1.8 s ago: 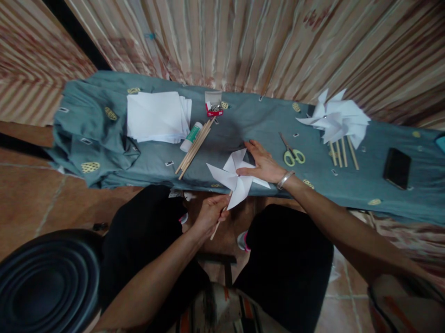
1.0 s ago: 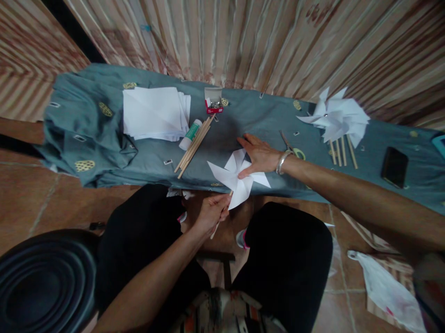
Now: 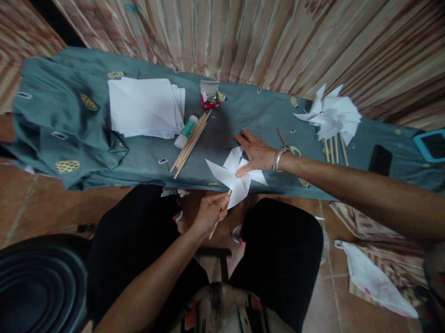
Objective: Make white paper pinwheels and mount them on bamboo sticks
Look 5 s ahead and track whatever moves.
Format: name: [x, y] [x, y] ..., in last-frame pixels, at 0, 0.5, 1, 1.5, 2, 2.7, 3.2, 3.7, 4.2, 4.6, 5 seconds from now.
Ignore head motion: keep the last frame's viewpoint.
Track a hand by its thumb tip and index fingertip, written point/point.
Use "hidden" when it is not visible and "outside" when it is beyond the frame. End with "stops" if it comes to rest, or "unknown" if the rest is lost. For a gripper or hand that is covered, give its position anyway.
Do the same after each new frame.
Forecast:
white paper pinwheel on a bamboo stick: [235, 176] [236, 177] [235, 174] [235, 160] [252, 92] [245, 92] [248, 93] [261, 104] [261, 107] [262, 110] [267, 118]
left hand: [237, 194]/[234, 203] [236, 194]/[231, 205] [236, 195]/[234, 198] [233, 189]/[234, 187] [258, 132]/[252, 130] [248, 134]/[244, 129] [248, 143]/[242, 139] [250, 152]/[245, 146] [255, 152]/[249, 150] [251, 157]/[249, 152] [255, 161]/[249, 156]
right hand: [236, 178]/[231, 136] [236, 177]/[232, 136] [235, 176]/[234, 134] [259, 140]/[264, 117] [264, 142]/[253, 147] [236, 153]/[235, 159] [244, 149]/[240, 151] [265, 135]/[263, 137] [261, 137]/[254, 139] [298, 125]/[299, 124] [289, 125]/[290, 121]

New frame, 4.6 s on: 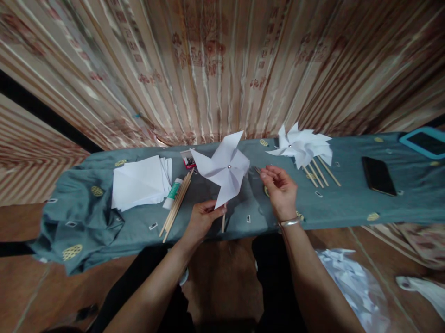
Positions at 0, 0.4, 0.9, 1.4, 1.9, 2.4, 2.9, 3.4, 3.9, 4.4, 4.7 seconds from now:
right hand: [260, 174]/[265, 169] [254, 175]/[257, 167] [248, 179]/[250, 172] [245, 181]/[245, 175] [240, 185]/[240, 177] [242, 184]/[242, 177] [228, 197]/[230, 184] [261, 174]/[265, 168] [248, 182]/[250, 176] [233, 189]/[235, 183] [232, 189]/[233, 185]

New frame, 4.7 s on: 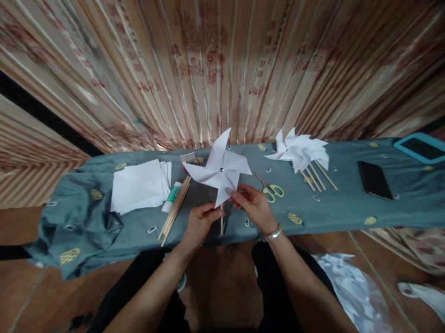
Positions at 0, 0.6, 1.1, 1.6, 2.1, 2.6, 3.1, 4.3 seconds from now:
white paper pinwheel on a bamboo stick: [222, 171] [230, 178] [229, 178] [226, 175] [221, 173] [233, 180] [226, 177] [220, 174]
left hand: [226, 213]/[224, 206] [228, 220]/[225, 213] [227, 220]/[225, 213] [227, 216]/[224, 211] [225, 215]/[222, 208] [230, 223]/[229, 215] [227, 218]/[224, 210] [224, 216]/[222, 208]
right hand: [230, 193]/[231, 189] [261, 176]/[266, 171] [261, 176]/[266, 170] [238, 193]/[240, 182] [236, 196]/[236, 196] [253, 184]/[256, 176] [244, 190]/[246, 183] [233, 197]/[235, 191]

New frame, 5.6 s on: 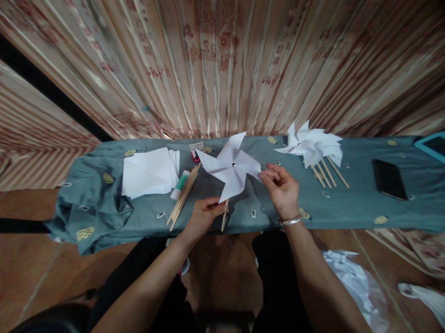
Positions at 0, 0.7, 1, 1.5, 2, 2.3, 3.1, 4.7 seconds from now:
white paper pinwheel on a bamboo stick: [233, 167] [228, 164] [226, 163] [226, 163] [228, 163] [225, 157] [275, 134] [297, 145]
left hand: [233, 208]/[230, 202] [230, 205]/[227, 197] [229, 204]/[226, 197] [229, 204]/[227, 197] [233, 204]/[231, 198] [233, 199]/[231, 193] [246, 192]/[242, 184] [238, 196]/[240, 199]
right hand: [260, 174]/[265, 167] [251, 181]/[254, 174] [246, 184]/[248, 178] [236, 190]/[239, 183] [229, 192]/[231, 186] [232, 195]/[235, 188] [271, 183]/[271, 189] [223, 176]/[224, 178]

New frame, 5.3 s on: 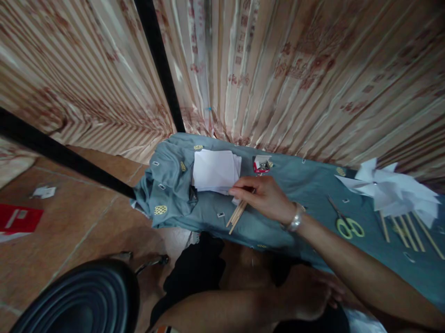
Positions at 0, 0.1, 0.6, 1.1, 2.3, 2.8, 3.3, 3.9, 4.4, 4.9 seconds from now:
white square paper sheet: [213, 169] [213, 169] [214, 170] [245, 155] [293, 214] [291, 214] [292, 213] [292, 214] [293, 215] [294, 218]
left hand: [331, 288]/[348, 299] [335, 305]/[353, 320] [339, 291]/[341, 284] unknown
right hand: [228, 193]/[230, 199] [216, 188]/[215, 180] [215, 184]/[216, 186] [265, 162]/[262, 165] [312, 225]/[309, 214] [310, 220]/[309, 212] [311, 220]/[309, 212] [311, 220]/[310, 212] [303, 227]/[309, 211] [315, 237]/[323, 222]

